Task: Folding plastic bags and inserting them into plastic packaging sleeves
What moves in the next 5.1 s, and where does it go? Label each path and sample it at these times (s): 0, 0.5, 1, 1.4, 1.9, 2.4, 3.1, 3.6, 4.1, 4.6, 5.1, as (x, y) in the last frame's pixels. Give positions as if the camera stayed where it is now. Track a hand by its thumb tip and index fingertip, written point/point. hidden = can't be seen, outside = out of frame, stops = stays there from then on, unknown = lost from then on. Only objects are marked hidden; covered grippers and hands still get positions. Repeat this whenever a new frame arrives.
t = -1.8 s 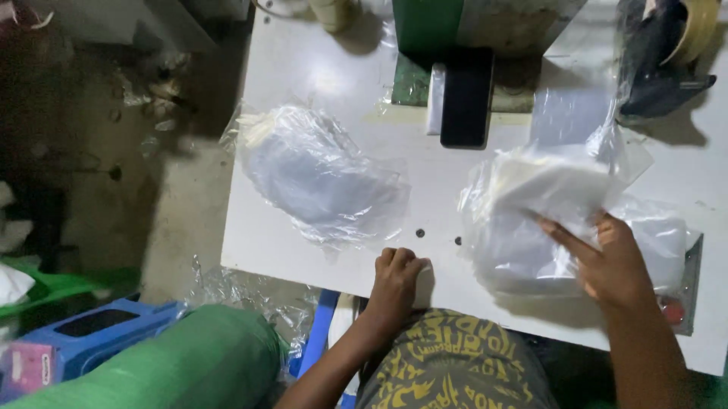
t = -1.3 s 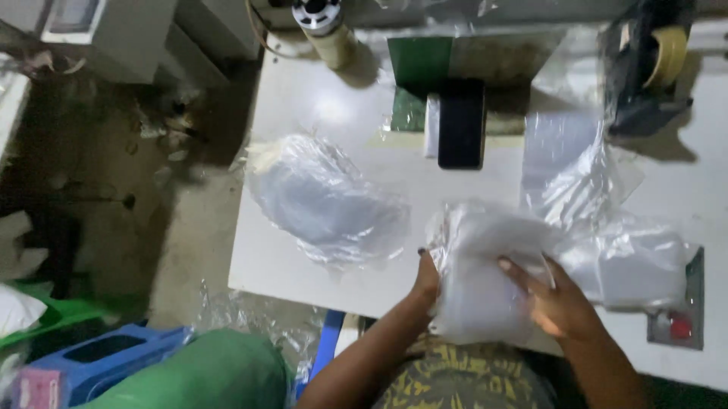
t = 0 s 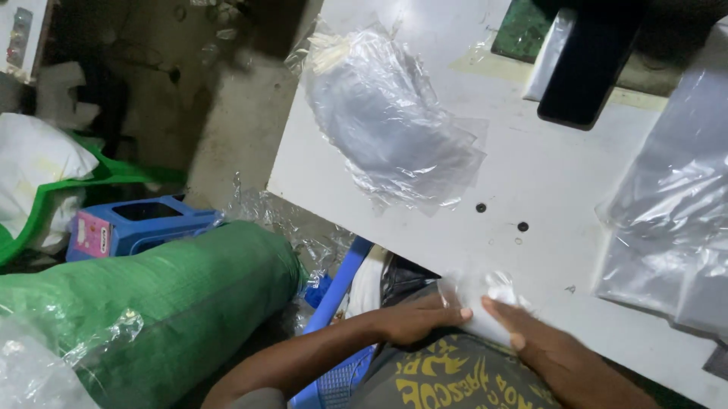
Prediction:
stack of clear plastic bags: (487, 309) (515, 263) (549, 249) (593, 217) (592, 229) (552, 202) (534, 241) (534, 240) (527, 249) (516, 278) (543, 251)
clear plastic packaging sleeve: hidden hidden hidden (453, 161) (520, 218) (557, 210) (534, 241) (541, 240) (530, 242) (516, 278) (543, 251)
left hand: (464, 305)/(466, 327) (504, 242)/(500, 223) (502, 207)/(510, 168) (430, 149)/(434, 148) (491, 233)/(491, 236) (586, 253)/(586, 252) (538, 261)/(546, 210) (522, 254)/(534, 211) (518, 243)/(521, 195) (518, 260)/(518, 250) (537, 232)/(542, 223)
right hand: (520, 336)/(497, 297) (525, 272)/(522, 260) (547, 261)/(554, 237) (585, 241)/(599, 219) (581, 250)/(578, 233) (557, 251)/(579, 243) (551, 231)/(536, 227) (503, 270)/(526, 225) (542, 245)/(559, 215) (530, 263)/(528, 257) (565, 235)/(569, 220)

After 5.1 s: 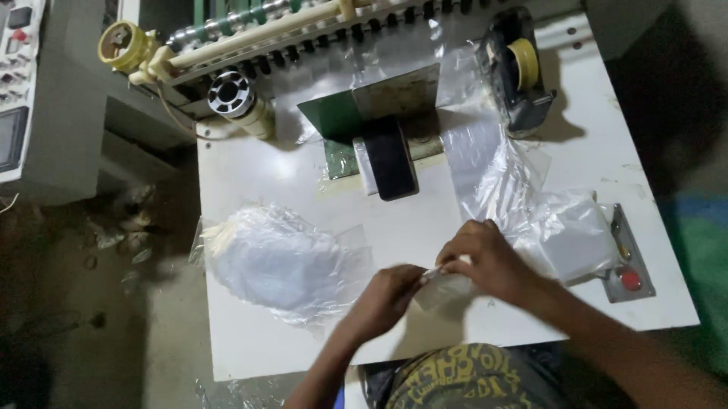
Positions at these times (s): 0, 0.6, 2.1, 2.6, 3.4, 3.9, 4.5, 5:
stack of clear plastic bags: (441, 289) (439, 268) (499, 251) stops
clear plastic packaging sleeve: (441, 289) (439, 268) (499, 251) stops
stack of clear plastic bags: (491, 173) (491, 173) (488, 175) (463, 273) (427, 347) (428, 316) (439, 281) (446, 254)
left hand: (423, 279)/(422, 270) (435, 301)/(448, 281) (450, 193)/(444, 190) (433, 275)/(427, 263) (417, 355)/(434, 375) (409, 305)/(410, 298) (383, 284)/(372, 257) (340, 275)/(340, 276)
right hand: (447, 268)/(441, 257) (533, 79)/(529, 88) (481, 172)/(491, 157) (471, 279)/(466, 249) (458, 366)/(435, 338) (453, 313)/(448, 312) (456, 306)/(443, 287) (464, 304)/(448, 266)

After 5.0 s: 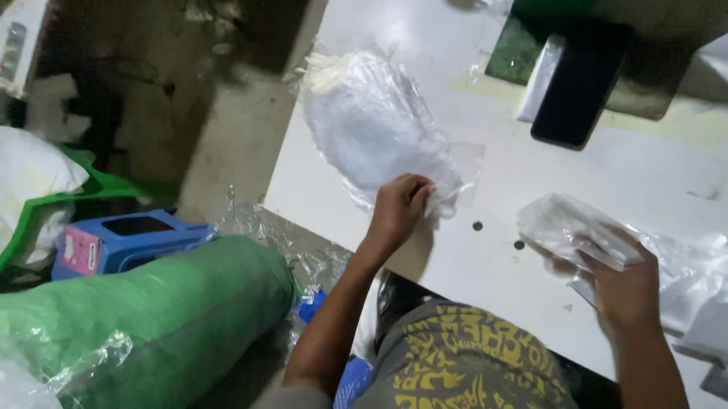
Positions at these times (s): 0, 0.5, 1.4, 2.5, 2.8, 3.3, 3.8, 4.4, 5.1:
stack of clear plastic bags: (574, 232) (518, 191) (513, 209) (538, 229) (527, 254) (524, 292) (612, 214) (590, 245) (639, 320)
clear plastic packaging sleeve: (446, 191) (479, 201) (520, 213) (538, 229) (529, 248) (524, 292) (612, 214) (590, 245) (639, 320)
left hand: (434, 185)/(432, 186) (438, 220)/(451, 216) (568, 287)/(592, 277) (516, 239)/(529, 199) (513, 248)/(515, 199) (518, 270)/(525, 255) (568, 226)/(594, 219) (565, 270)/(587, 263) (661, 310)/(666, 299)
right hand: (548, 286)/(558, 241) (508, 238)/(505, 228) (550, 252)/(541, 247) (528, 254)/(556, 209) (538, 250)/(550, 221) (543, 278)/(536, 255) outside outside (640, 316)/(648, 305)

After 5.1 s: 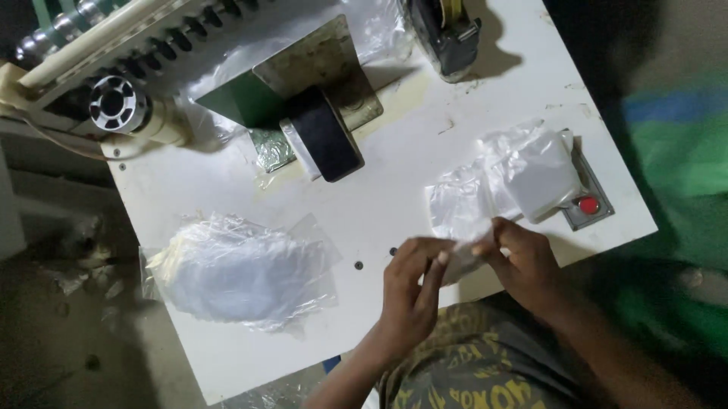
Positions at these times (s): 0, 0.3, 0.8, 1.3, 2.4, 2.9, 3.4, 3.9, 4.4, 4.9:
stack of clear plastic bags: (466, 254) (461, 222) (500, 189) (498, 205) hidden hidden hidden hidden hidden hidden
clear plastic packaging sleeve: (466, 254) (461, 222) (500, 189) (498, 205) hidden hidden hidden hidden hidden hidden
pile of packaged plastic bags: (530, 170) (530, 170) (520, 169) (502, 199) hidden hidden hidden hidden hidden hidden
stack of clear plastic bags: hidden hidden hidden hidden hidden (205, 72) (190, 69) (159, 179) (398, 223) (408, 205)
stack of clear plastic bags: hidden hidden hidden hidden hidden (353, 8) outside (452, 134) (459, 138) (459, 138)
left hand: (444, 252)/(450, 237) (443, 231)/(414, 214) (478, 192)/(457, 176) (488, 204)/(472, 178) (293, 199)/(285, 173) (164, 127)/(188, 132) (203, 88)/(207, 89) (174, 196)/(148, 188) (350, 252)/(345, 225) (318, 217)/(322, 221)
right hand: (475, 246)/(483, 228) (470, 227)/(494, 192) (510, 189)/(551, 111) (495, 214)/(510, 167) unknown

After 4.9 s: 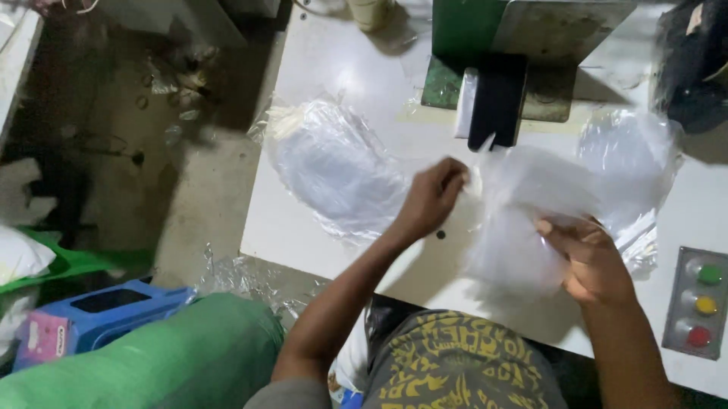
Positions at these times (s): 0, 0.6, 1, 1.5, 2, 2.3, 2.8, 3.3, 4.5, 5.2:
stack of clear plastic bags: (529, 222) (492, 352) (476, 309) (467, 295) (491, 251) (532, 253) (491, 242) (520, 230) (504, 258) (492, 247)
clear plastic packaging sleeve: hidden hidden hidden hidden hidden hidden (402, 212) (472, 208) (507, 259) (493, 243)
left hand: (451, 175)/(452, 180) (446, 314)/(453, 313) (443, 313)/(454, 329) (451, 281)/(439, 290) (469, 243)/(469, 224) (404, 204)/(397, 195) (390, 215)/(394, 219) (445, 241)/(464, 214) (492, 274)/(492, 229) (475, 260)/(466, 222)
right hand: (543, 229)/(544, 220) (517, 356)/(488, 337) (531, 311)/(534, 263) (516, 300)/(480, 295) (521, 272)/(523, 242) (526, 265)/(530, 246) (483, 262)/(485, 240) (521, 241)/(504, 238) (527, 242)/(513, 242) (504, 253)/(518, 218)

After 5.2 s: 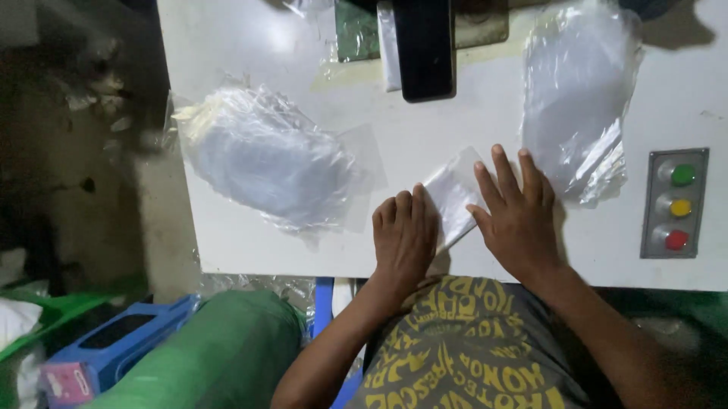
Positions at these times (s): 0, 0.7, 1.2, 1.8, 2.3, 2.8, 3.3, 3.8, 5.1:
stack of clear plastic bags: (453, 204) (461, 255) (469, 211) (467, 192) (490, 196) (529, 240) (523, 253) stops
stack of clear plastic bags: (578, 100) (578, 100) (578, 100) (578, 100) (578, 100) (578, 100) (577, 127) (522, 271) (489, 205)
clear plastic packaging sleeve: (455, 199) (461, 255) (469, 211) (467, 192) (490, 196) (529, 240) (523, 253) stops
left hand: (439, 222)/(420, 185) (459, 232)/(454, 221) (463, 214)/(467, 193) (460, 224)/(484, 209) (498, 227)/(509, 225) (523, 228)/(523, 186) (536, 134)/(510, 116) (476, 232)/(494, 229) (413, 236)/(397, 196)
right hand: (466, 209)/(473, 169) (469, 233)/(466, 228) (479, 211)/(474, 205) outside (541, 178)/(541, 159) (547, 199)/(597, 159) (591, 103)/(602, 81) (528, 263)/(516, 226) (475, 228)/(478, 215)

